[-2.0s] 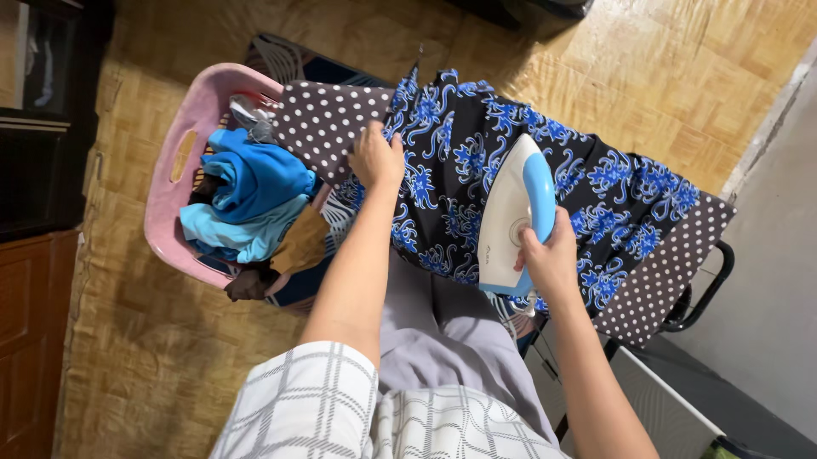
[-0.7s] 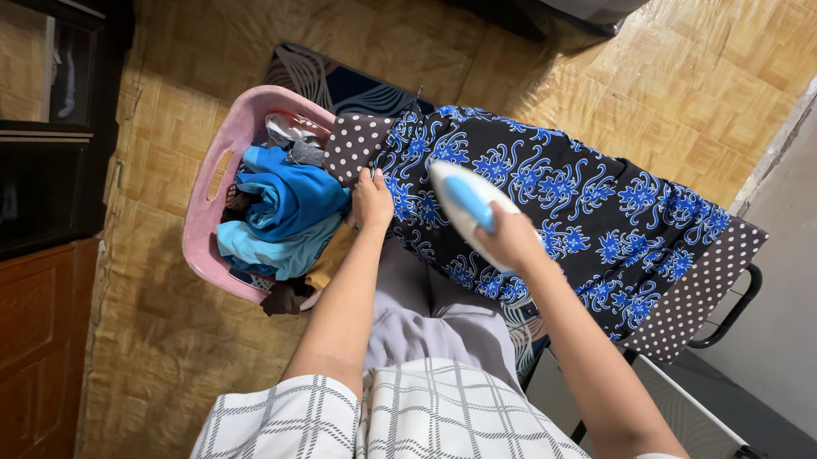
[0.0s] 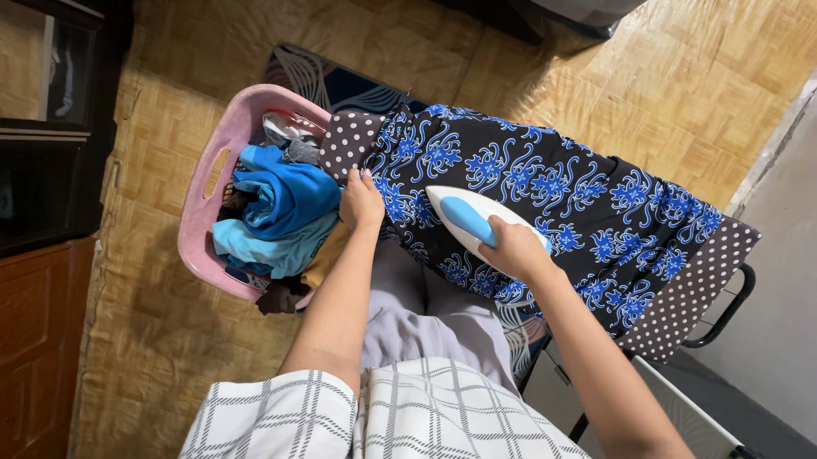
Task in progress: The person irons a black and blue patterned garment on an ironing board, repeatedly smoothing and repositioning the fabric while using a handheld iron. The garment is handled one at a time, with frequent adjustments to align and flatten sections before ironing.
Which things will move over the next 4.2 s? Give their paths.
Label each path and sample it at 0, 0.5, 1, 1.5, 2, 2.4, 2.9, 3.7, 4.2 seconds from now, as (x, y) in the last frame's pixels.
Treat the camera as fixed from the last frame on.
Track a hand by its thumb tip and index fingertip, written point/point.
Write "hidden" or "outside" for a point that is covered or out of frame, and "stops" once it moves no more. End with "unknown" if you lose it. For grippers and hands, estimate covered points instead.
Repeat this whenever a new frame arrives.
white and blue iron: (485, 227) (586, 228) (628, 265) (579, 254) (501, 255) (517, 236) (507, 212) (474, 171) (474, 163)
black and blue patterned garment: (543, 208) (540, 201) (531, 207) (564, 228) (564, 230) (558, 212) (557, 202) stops
left hand: (366, 170)/(358, 170) (516, 178)/(521, 145) (570, 266)/(575, 234) (466, 180)/(438, 169) (395, 182)/(385, 179) (458, 174)/(462, 136) (439, 170)/(453, 135) (430, 178)/(447, 140) (428, 178)/(446, 142)
right hand: (483, 247)/(494, 235) (599, 238)/(601, 238) (641, 274)/(641, 273) (589, 267)/(590, 255) (503, 264)/(509, 255) (512, 236)/(528, 227) (506, 212)/(515, 217) (469, 173)/(481, 175) (470, 160)/(485, 165)

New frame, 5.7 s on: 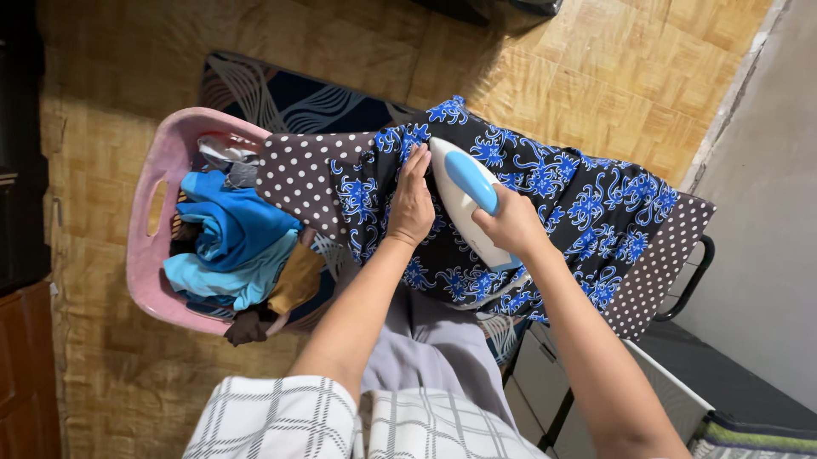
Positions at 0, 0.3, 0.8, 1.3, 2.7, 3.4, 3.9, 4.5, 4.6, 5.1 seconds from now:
white and blue iron: (472, 201) (495, 194) (507, 196) (538, 201) (704, 326) stops
black and blue patterned garment: (511, 204) (511, 204) (511, 204) (511, 204) (528, 241) (514, 237) (520, 237) (504, 222) (507, 227) (496, 232)
left hand: (421, 181)/(427, 151) (435, 180)/(435, 147) (444, 184)/(435, 143) (447, 186)/(437, 146) (458, 259)/(459, 230) (397, 183)/(388, 180) (387, 108)/(377, 93) (395, 206)/(374, 199) (376, 186)/(360, 185) (432, 192)/(428, 162)
right hand: (477, 211)/(487, 203) (497, 208)/(512, 198) (513, 208)/(525, 199) (546, 220)/(558, 205) (591, 296)/(599, 302) (585, 233)/(591, 222) (644, 194)/(662, 181) (571, 240)/(588, 245) (593, 232)/(597, 235) (574, 243)/(580, 247)

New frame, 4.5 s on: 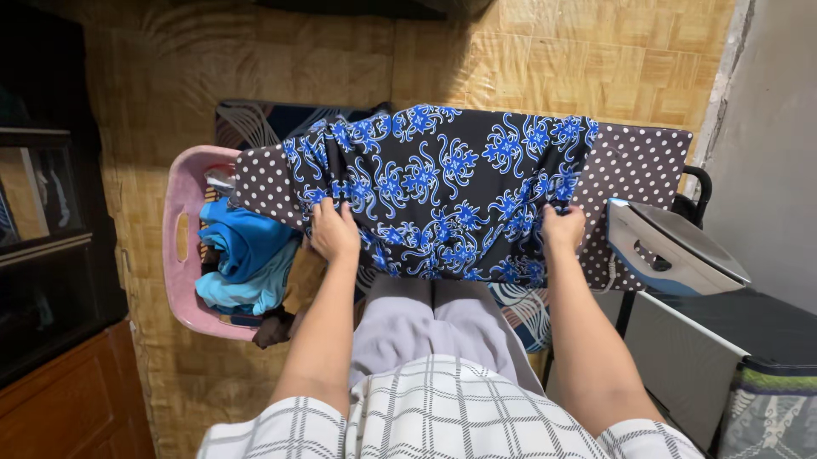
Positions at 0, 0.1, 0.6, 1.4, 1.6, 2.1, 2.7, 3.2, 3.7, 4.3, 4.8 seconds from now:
white and blue iron: (670, 249) (670, 249) (670, 249) (670, 249) (670, 249) (670, 249) (670, 249) (675, 257) (545, 252) (526, 234) (535, 222)
black and blue patterned garment: (440, 194) (441, 197) (432, 202) (411, 199) (412, 199) (414, 196) (425, 196) (415, 193) stops
left hand: (348, 201)/(328, 199) (326, 186)/(314, 189) (378, 182)/(366, 155) (376, 229)/(391, 200) (378, 251)/(397, 222) (412, 242)/(419, 212) (427, 252)/(432, 217) (452, 243)/(466, 213) (407, 240)/(403, 199) (411, 246)/(391, 193) (415, 247)/(394, 196)
right hand: (547, 205)/(569, 207) (564, 192)/(572, 195) (546, 206)/(557, 211) (535, 264)/(534, 263) (538, 274)/(540, 275) (549, 191)/(543, 202) (570, 217)/(577, 215) (636, 254)/(644, 254) (553, 248)/(560, 233) (530, 240)/(538, 229) (546, 230)/(557, 220)

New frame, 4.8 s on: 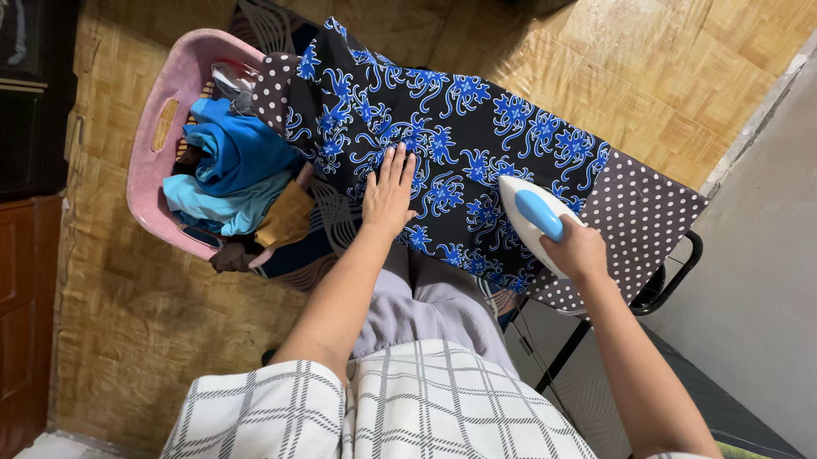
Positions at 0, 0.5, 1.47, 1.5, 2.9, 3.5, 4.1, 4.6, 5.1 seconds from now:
white and blue iron: (543, 224) (590, 227) (612, 241) (612, 241) (501, 243) (500, 237) (442, 210) (449, 216) (472, 237)
black and blue patterned garment: (440, 153) (440, 153) (439, 168) (439, 169) (433, 168) stops
left hand: (412, 215)/(410, 154) (434, 219)/(420, 164) (411, 256)/(393, 193) (409, 258)/(392, 196) (388, 195)/(396, 177) (392, 208)/(380, 166) (374, 184)/(367, 159) (380, 199)/(386, 174) (383, 195)/(380, 173)
right hand: (545, 237)/(557, 231) (594, 222)/(609, 234) (480, 297)/(515, 248) (481, 299)/(514, 250) (490, 257)/(513, 244) (492, 253)/(515, 245) (425, 221)/(455, 212) (436, 230)/(464, 224) (460, 250)/(487, 247)

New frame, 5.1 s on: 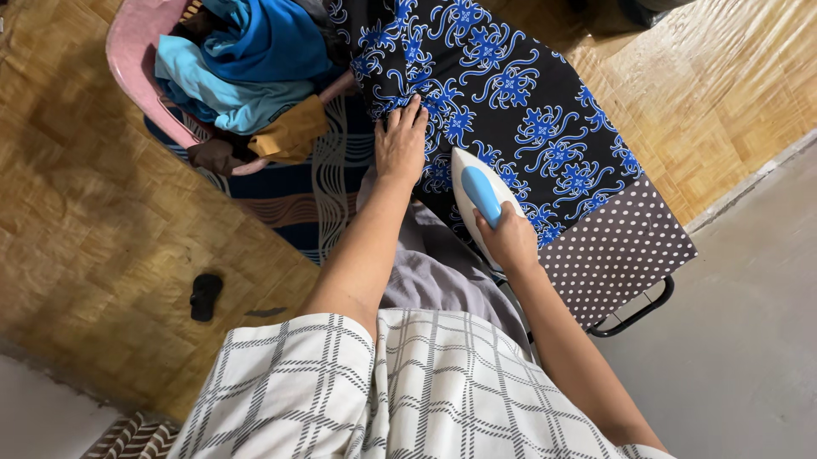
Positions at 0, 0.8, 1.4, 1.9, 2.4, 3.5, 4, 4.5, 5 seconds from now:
white and blue iron: (486, 207) (516, 244) (549, 251) (490, 103) (481, 88) (544, 51) (569, 38) (605, 65) (668, 123)
black and blue patterned garment: (492, 121) (492, 121) (493, 114) (510, 89) (495, 73) stops
left hand: (418, 131)/(422, 108) (439, 157)/(413, 100) (421, 117)/(421, 90) (415, 93)/(431, 39) (410, 100)/(415, 12) (485, 60)/(510, 16) (491, 80)/(503, 33) (494, 83)/(504, 29) (500, 84)/(509, 33)
right hand: (475, 213)/(500, 220) (509, 251)/(529, 258) (547, 240)/(546, 259) (480, 104)/(496, 115) (457, 109)/(482, 111) (525, 66)/(542, 87) (541, 60)/(558, 82) (580, 81)/(595, 105) (636, 152)/(650, 168)

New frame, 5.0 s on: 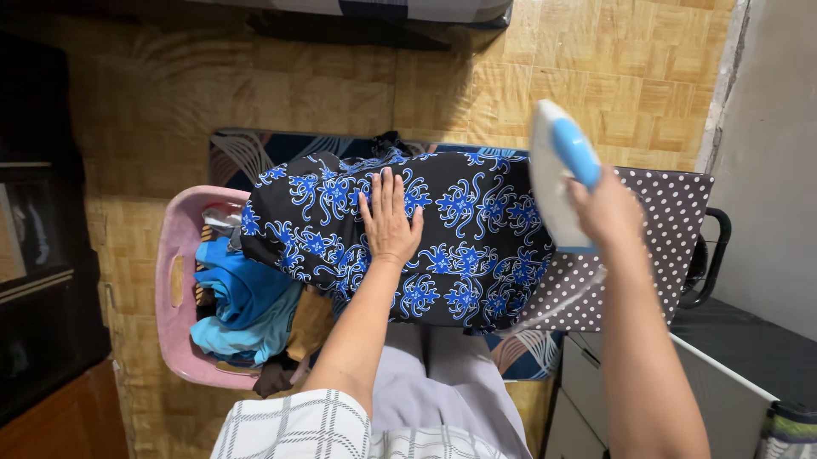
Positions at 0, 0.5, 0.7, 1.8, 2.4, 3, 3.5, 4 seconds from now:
white and blue iron: (566, 176) (709, 214) (687, 235) (632, 236) stops
black and blue patterned garment: (402, 236) (402, 236) (402, 236) (399, 231) (426, 113) (378, 178) (369, 182) (373, 185)
left hand: (419, 209)/(395, 174) (528, 244)/(524, 202) (537, 258)/(527, 215) (425, 376)/(424, 332) (132, 245)/(139, 214) (317, 273)/(316, 266) (332, 282)/(335, 277) (367, 283)/(365, 275)
right hand: (570, 184)/(596, 180) (660, 223)/(691, 221) (641, 237)/(666, 238) (560, 109)/(534, 103) (766, 4)/outside (536, 203)/(545, 195) (472, 212)/(450, 192) (487, 247)/(464, 220)

